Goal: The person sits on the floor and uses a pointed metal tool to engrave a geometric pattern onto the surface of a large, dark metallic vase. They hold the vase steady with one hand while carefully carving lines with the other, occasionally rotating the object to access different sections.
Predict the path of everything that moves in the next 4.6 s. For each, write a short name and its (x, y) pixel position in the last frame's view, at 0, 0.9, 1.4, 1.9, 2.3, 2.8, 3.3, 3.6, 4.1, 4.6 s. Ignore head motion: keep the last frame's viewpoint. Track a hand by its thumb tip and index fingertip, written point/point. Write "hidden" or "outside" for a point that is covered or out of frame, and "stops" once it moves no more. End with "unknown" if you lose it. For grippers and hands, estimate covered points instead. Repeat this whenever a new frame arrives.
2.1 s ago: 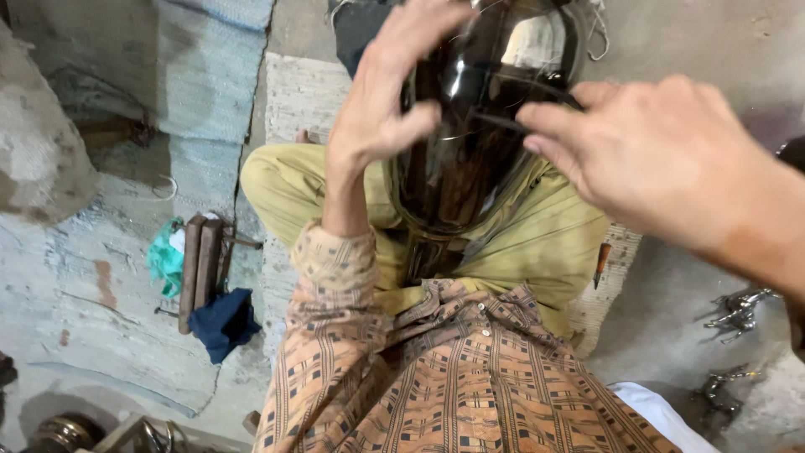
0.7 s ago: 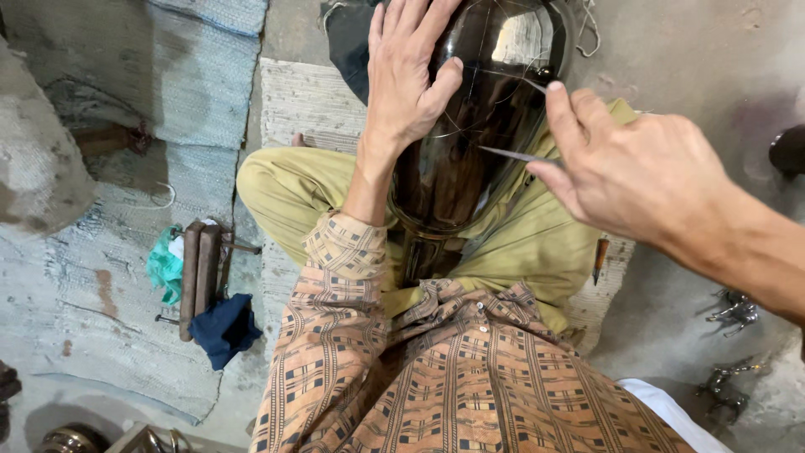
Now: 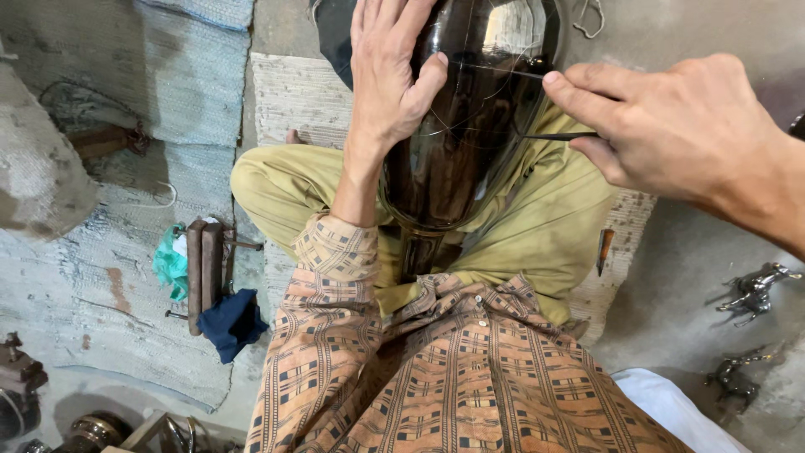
black metal divider compass: (566, 108) (623, 67) (610, 91) (640, 107) (619, 101) (610, 101) (598, 102) (600, 107) (528, 94) (503, 125)
left hand: (440, 63)/outside (359, 96)/(346, 39) (357, 76)/(401, 65) (460, 129)/(437, 105) (518, 148)/(533, 88) (519, 148)/(537, 83) (518, 150)/(536, 85) (518, 151)/(536, 86) (436, 144)/(427, 117) (431, 164)/(396, 101)
right hand: (578, 145)/(559, 83) (596, 63)/(587, 59) (588, 99)/(579, 73) (603, 127)/(669, 48) (589, 119)/(615, 40) (587, 121)/(610, 45) (577, 128)/(596, 46) (579, 129)/(598, 45) (564, 120)/(531, 66) (495, 167)/(508, 151)

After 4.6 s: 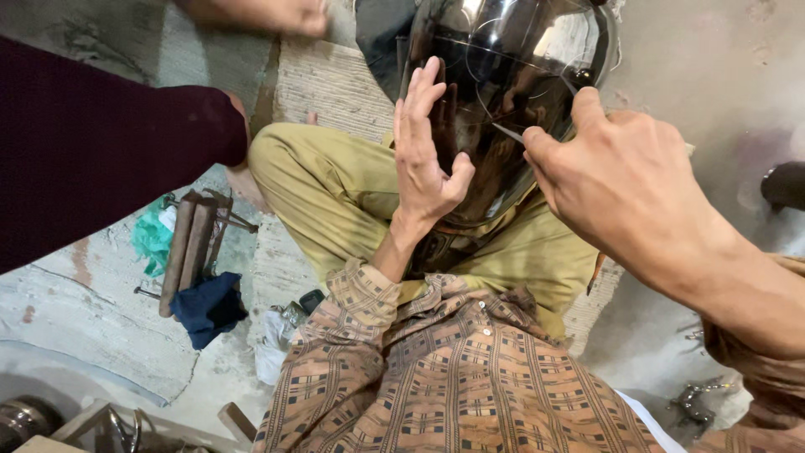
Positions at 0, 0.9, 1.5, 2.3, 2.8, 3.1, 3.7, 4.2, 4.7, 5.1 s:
large dark metallic vase: (501, 94) (501, 103) (503, 107) (498, 106) (502, 105) (488, 109) stops
black metal divider compass: (548, 118) (572, 138) (586, 131) (609, 118) (625, 110) (599, 103) (540, 124) (536, 122) (548, 138) (548, 137)
left hand: (458, 155)/(440, 85) (458, 158)/(450, 91) (490, 156)/(514, 74) (565, 140)/(568, 84) (554, 100)/(573, 93) (530, 101)/(551, 103) (455, 161)/(444, 62) (463, 161)/(441, 62) (458, 159)/(426, 57) (460, 156)/(423, 57)
right hand: (535, 158)/(548, 146) (580, 169)/(576, 120) (624, 155)/(591, 109) (583, 156)/(618, 82) (596, 91)/(610, 1) (586, 62)/(588, 39) (534, 163)/(536, 141) (536, 160)/(534, 138) (577, 169)/(557, 136) (542, 166)/(575, 96)

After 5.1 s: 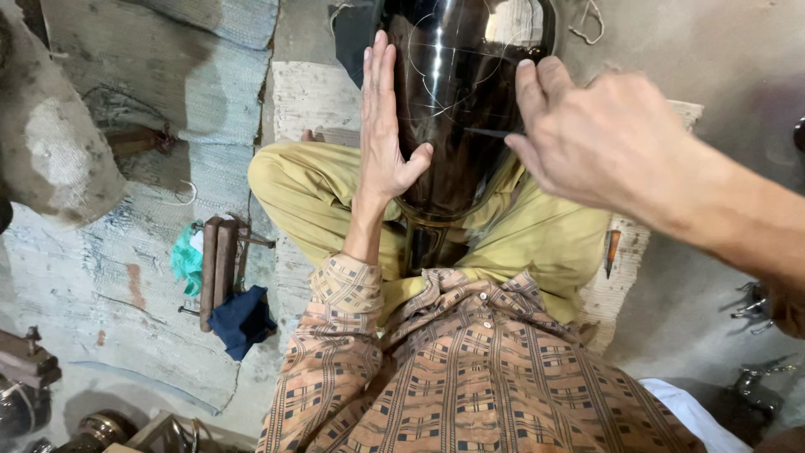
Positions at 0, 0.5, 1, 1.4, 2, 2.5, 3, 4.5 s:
black metal divider compass: (513, 111) (537, 105) (550, 94) (551, 94) (588, 62) (608, 96) (623, 111) (619, 72)
left hand: (437, 143)/(383, 53) (437, 143)/(384, 55) (438, 144)/(386, 55) (437, 144)/(385, 54) (391, 121)/(360, 59) (365, 104)/(394, 90) (442, 116)/(417, 89) (521, 131)/(542, 67)
right hand: (510, 140)/(535, 64) (558, 137)/(541, 64) (582, 100)/(543, 62) (582, 120)/(548, 65) (588, 51)/(567, 61) (607, 93)/(592, 71) (589, 136)/(633, 62) (590, 91)/(626, 13)

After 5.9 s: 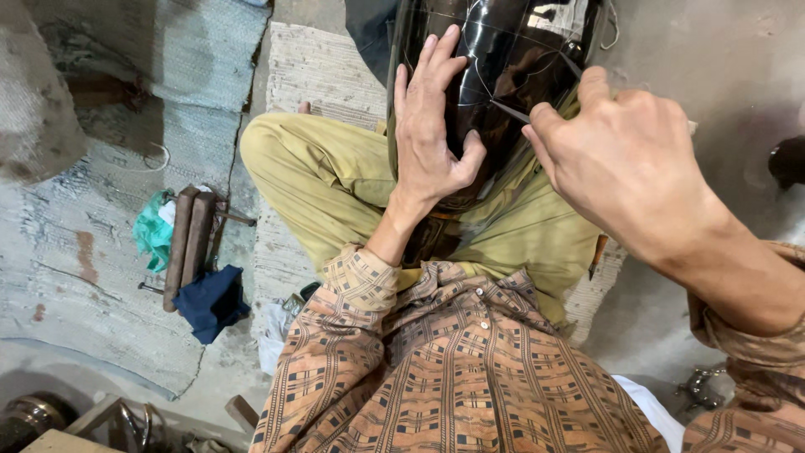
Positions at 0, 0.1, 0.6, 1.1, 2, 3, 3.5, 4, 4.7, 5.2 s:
black metal divider compass: (543, 96) (541, 97) (560, 104) (579, 111) (570, 127) (625, 79) (542, 107) (540, 109) (540, 111) (550, 118)
left hand: (467, 135)/(459, 62) (468, 134)/(460, 60) (466, 134)/(467, 57) (483, 146)/(524, 55) (557, 137)/(560, 69) (563, 70)/(599, 54) (472, 99)/(498, 4) (467, 86)/outside (465, 87)/outside (460, 88)/outside
right hand: (525, 137)/(553, 122) (526, 136)/(550, 121) (562, 144)/(587, 130) (636, 131)/(642, 122) (594, 128)/(595, 63) (611, 3)/(616, 6) (557, 130)/(548, 93) (540, 161)/(525, 127) (573, 155)/(523, 125) (592, 155)/(533, 131)

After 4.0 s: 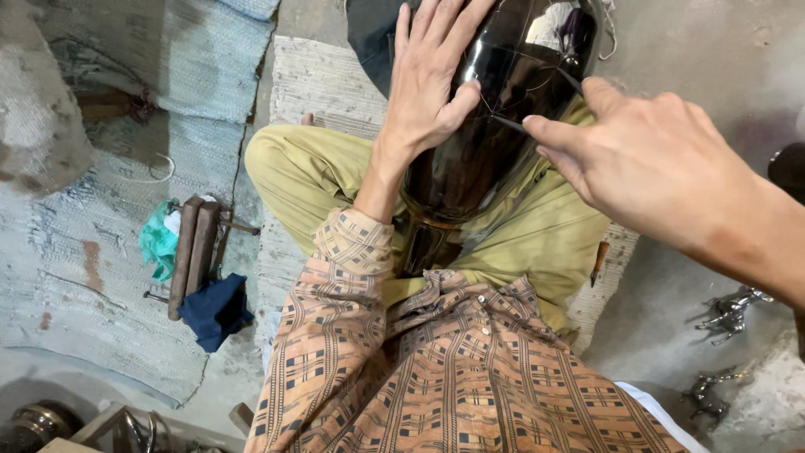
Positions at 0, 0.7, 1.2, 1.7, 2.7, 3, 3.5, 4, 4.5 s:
black metal divider compass: (547, 108) (547, 111) (557, 118) (596, 122) (597, 109) (603, 104) (611, 111) (602, 217) (606, 211)
left hand: (474, 88)/outside (473, 89)/outside (468, 90)/outside (466, 90)/outside (468, 89)/outside (466, 90)/outside (476, 87)/outside (416, 186)/(387, 132) (415, 175)/(382, 130)
right hand: (548, 159)/(532, 126) (580, 153)/(530, 125) (598, 154)/(540, 132) (643, 145)/(575, 130) (605, 150)/(595, 84) (616, 143)/(591, 82) (617, 150)/(594, 83) (570, 225)/(616, 174) (574, 211)/(629, 173)

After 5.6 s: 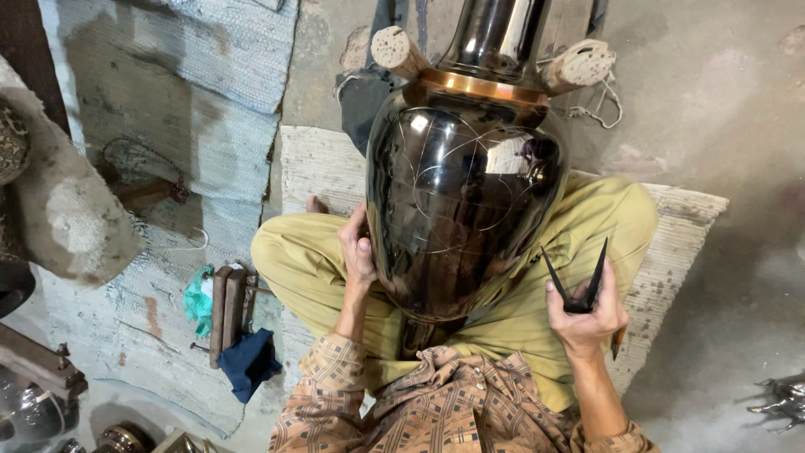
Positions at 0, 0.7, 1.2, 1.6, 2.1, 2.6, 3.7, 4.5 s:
large dark metallic vase: (463, 195) (465, 193) (464, 192) (460, 177) (461, 179) (463, 180) (452, 193) (452, 206)
black metal divider compass: (577, 284) (579, 280) (575, 282) (582, 289) (662, 315) (638, 331) (637, 338) (643, 323)
left hand: (361, 241)/(374, 195) (363, 240)/(376, 194) (368, 234)/(377, 195) (367, 223)/(377, 185) (389, 272)/(376, 229) (440, 338)/(424, 283) (453, 355)/(448, 310) (443, 334)/(392, 275)
right hand: (550, 271)/(608, 241) (557, 275)/(611, 248) (552, 275)/(602, 248) (555, 281)/(608, 253) (632, 304)/(694, 299) (618, 320)/(680, 319) (612, 330)/(667, 333) (616, 313)/(665, 307)

